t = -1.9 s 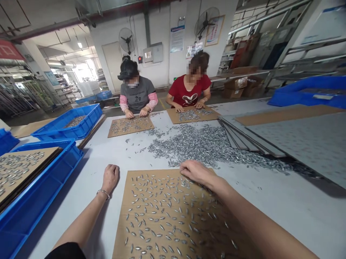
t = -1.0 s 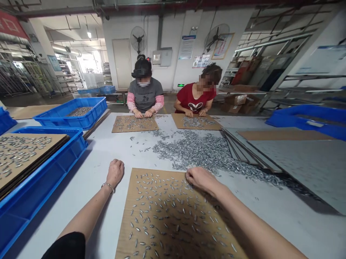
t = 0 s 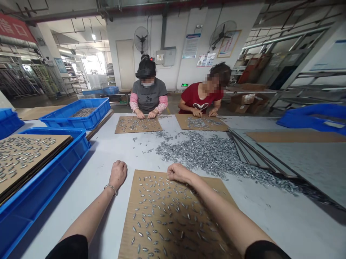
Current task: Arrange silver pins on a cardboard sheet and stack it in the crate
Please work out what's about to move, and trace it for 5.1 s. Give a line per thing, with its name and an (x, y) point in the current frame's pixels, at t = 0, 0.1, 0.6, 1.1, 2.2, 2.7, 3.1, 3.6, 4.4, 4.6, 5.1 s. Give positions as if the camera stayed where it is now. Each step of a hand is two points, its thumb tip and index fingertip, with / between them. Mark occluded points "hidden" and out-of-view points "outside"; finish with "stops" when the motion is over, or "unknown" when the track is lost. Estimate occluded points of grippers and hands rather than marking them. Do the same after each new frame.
small bunch of silver pins: (168, 176) (174, 172) (192, 182) (182, 175) (170, 175) (169, 175) (181, 169) (192, 186) (196, 180) stops
right hand: (171, 177)/(170, 177) (176, 174)/(177, 176) (193, 183)/(195, 188) (183, 176)/(183, 180) (174, 177)/(172, 179) (173, 178)/(171, 179) (185, 172)/(182, 175) (195, 190)/(197, 195) (197, 180)/(200, 186) stops

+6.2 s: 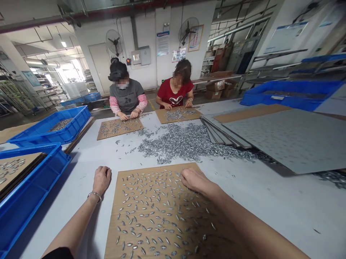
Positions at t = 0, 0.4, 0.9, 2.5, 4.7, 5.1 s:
small bunch of silver pins: (181, 176) (177, 173) (175, 173) (175, 168) (186, 179) (187, 180)
right hand: (185, 178)/(186, 183) (180, 173)/(182, 178) (177, 174)/(179, 180) (177, 170)/(178, 173) (189, 181)/(188, 184) (190, 181)/(191, 187)

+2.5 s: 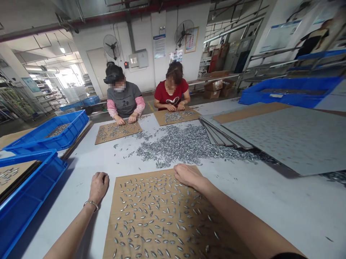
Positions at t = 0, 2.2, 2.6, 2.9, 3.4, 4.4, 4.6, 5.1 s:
small bunch of silver pins: (175, 172) (186, 184) (187, 185) (190, 184) (182, 184) (193, 183) (186, 186) (189, 185)
right hand: (177, 173)/(178, 177) (189, 185)/(188, 189) (190, 185)/(191, 192) (195, 186)/(196, 192) (185, 186)/(188, 192) (197, 185)/(200, 192) (190, 191)/(191, 196) (192, 190)/(193, 194)

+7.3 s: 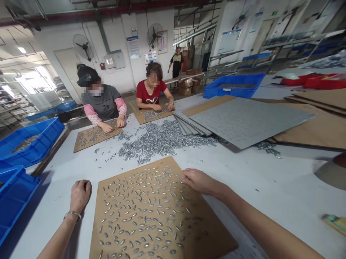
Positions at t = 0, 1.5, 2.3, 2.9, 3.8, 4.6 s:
small bunch of silver pins: (183, 177) (177, 174) (166, 168) (164, 165) (163, 169) (163, 171)
right hand: (183, 177)/(185, 184) (178, 174)/(180, 179) (167, 167)/(169, 172) (165, 165)/(167, 169) (165, 168)/(168, 174) (165, 171)/(167, 175)

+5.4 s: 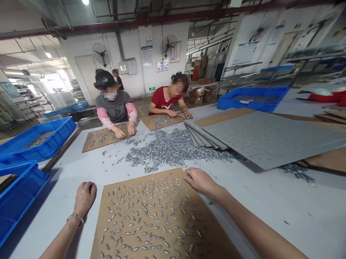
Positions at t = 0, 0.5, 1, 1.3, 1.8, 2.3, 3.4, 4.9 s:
small bunch of silver pins: (184, 175) (181, 177) (175, 183) (175, 182) (182, 180) (181, 181) (170, 170) (187, 186)
right hand: (185, 175)/(187, 180) (183, 180)/(183, 185) (179, 183)/(180, 188) (179, 184)/(178, 188) (183, 182)/(185, 187) (181, 183)/(183, 187) (172, 173)/(171, 175) (189, 188)/(192, 192)

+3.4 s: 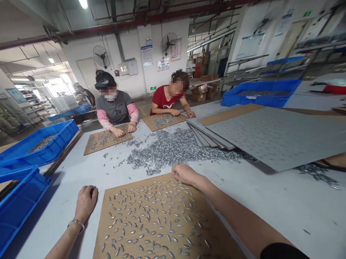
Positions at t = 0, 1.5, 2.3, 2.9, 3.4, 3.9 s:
small bunch of silver pins: (173, 173) (192, 190) (187, 190) (195, 199) (193, 196) (192, 196)
right hand: (176, 176)/(174, 178) (193, 192)/(197, 196) (191, 193)/(191, 197) (200, 204)/(201, 209) (201, 204)/(201, 208) (199, 205)/(198, 208)

